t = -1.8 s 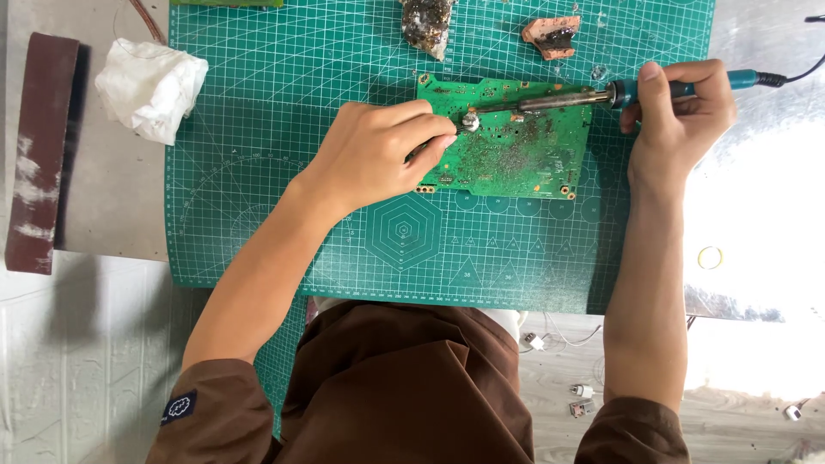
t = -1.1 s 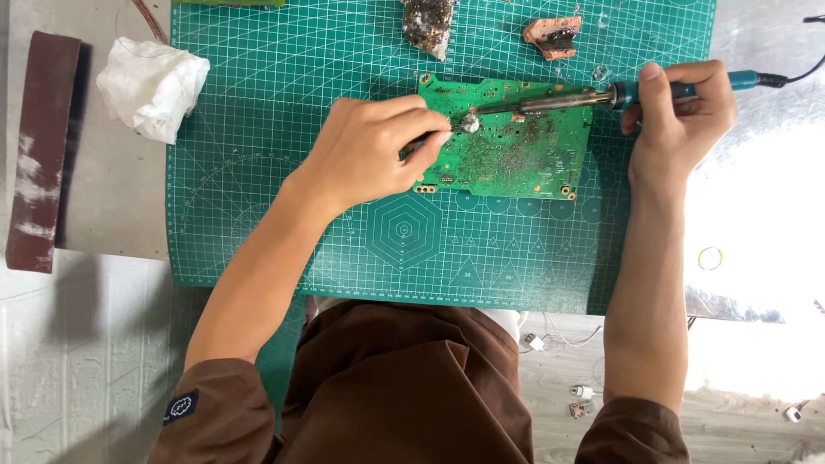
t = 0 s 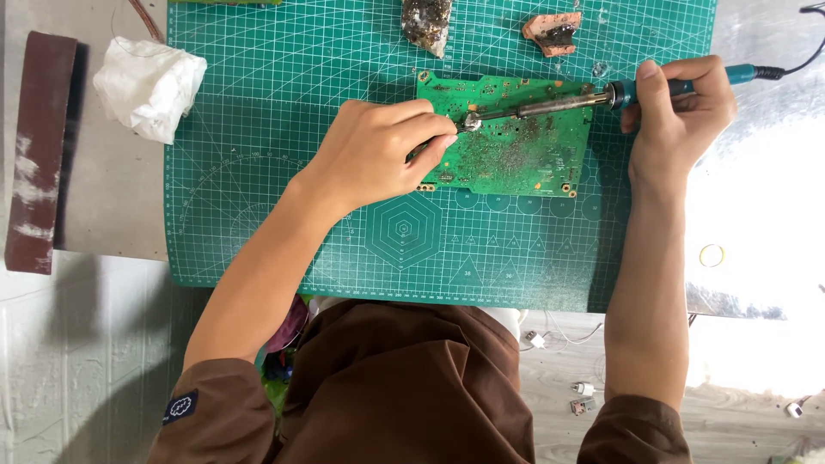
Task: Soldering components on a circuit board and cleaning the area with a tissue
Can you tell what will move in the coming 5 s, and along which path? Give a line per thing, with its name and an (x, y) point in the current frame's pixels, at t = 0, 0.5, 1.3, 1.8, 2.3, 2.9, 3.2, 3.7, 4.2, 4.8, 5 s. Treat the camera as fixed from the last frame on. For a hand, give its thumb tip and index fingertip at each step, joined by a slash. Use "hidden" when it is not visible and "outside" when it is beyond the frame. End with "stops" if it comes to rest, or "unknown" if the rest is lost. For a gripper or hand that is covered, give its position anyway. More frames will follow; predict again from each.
black tweezers: (423, 147) (423, 147) (421, 146) (458, 124) stops

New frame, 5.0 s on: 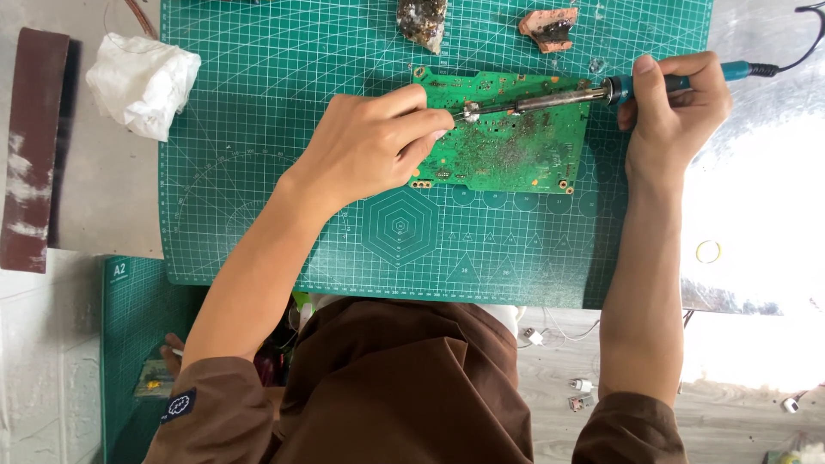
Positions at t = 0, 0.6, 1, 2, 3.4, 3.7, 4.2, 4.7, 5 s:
teal-handled soldering iron: (610, 90) (614, 89) (611, 90) (612, 90) (614, 81) (616, 76) (632, 77) (635, 91) (626, 95)
black tweezers: (455, 115) (454, 115) (454, 115) (455, 117) (421, 118) (412, 100) (432, 112) (429, 120) (428, 120)
left hand: (433, 123)/(441, 133) (432, 123)/(442, 132) (433, 123)/(441, 133) (431, 123)/(442, 133) (437, 119)/(442, 115) (445, 103)/(450, 86) (444, 113)/(451, 110) (441, 119)/(443, 120) (438, 117)/(442, 119)
right hand: (645, 55)/(653, 80) (649, 56)/(655, 80) (649, 55)/(654, 81) (647, 56)/(653, 78) (644, 49)/(657, 69) (646, 41)/(659, 64) (674, 47)/(677, 71) (678, 55)/(676, 83) (666, 54)/(668, 85)

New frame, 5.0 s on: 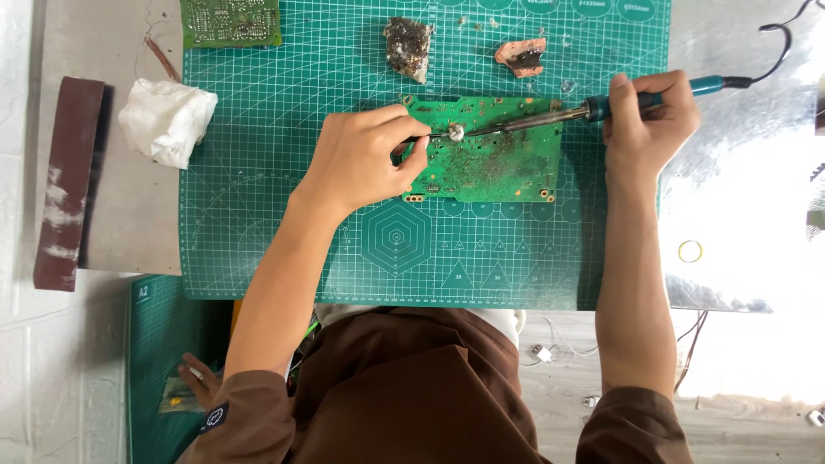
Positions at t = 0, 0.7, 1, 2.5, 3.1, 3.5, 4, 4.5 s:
black tweezers: (414, 139) (413, 140) (418, 140) (417, 139) (428, 149) (419, 149) (391, 136) (416, 142)
round silver solder lump: (455, 131) (455, 136) (458, 134) (455, 130) (467, 137) (440, 136) (438, 136) (458, 134)
left hand: (423, 136)/(427, 137) (421, 137)/(426, 141) (425, 138)/(432, 141) (424, 137)/(429, 143) (432, 146)/(438, 154) (424, 145)/(431, 151) (399, 137)/(402, 139) (425, 135)/(429, 144)

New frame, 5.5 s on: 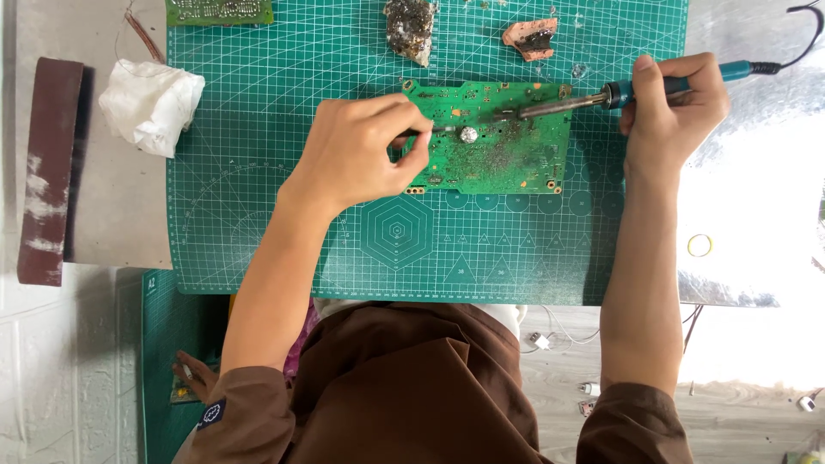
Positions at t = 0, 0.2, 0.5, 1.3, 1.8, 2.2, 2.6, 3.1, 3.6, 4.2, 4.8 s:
teal-handled soldering iron: (611, 95) (602, 102) (610, 99) (621, 104) (609, 102) (598, 106) (604, 101) (599, 108) (601, 102) (600, 97) (608, 98)
black tweezers: (416, 131) (426, 145) (429, 135) (433, 136) (436, 143) (432, 140) (428, 135) (435, 141) (433, 138) stops
left hand: (420, 131)/(421, 143) (427, 141)/(428, 156) (433, 130)/(438, 139) (441, 133)/(443, 137) (439, 140)/(440, 149) (436, 136)/(437, 145) (435, 130)/(438, 139) (438, 136)/(439, 146) (433, 136)/(442, 140) (431, 135)/(438, 139) (427, 133)/(437, 140)
right hand: (645, 55)/(652, 84) (633, 63)/(641, 91) (642, 59)/(648, 87) (653, 67)/(662, 94) (639, 64)/(649, 93) (622, 69)/(634, 91) (636, 61)/(645, 95) (623, 72)/(638, 96) (628, 65)/(637, 92) (630, 58)/(637, 87) (641, 57)/(650, 88)

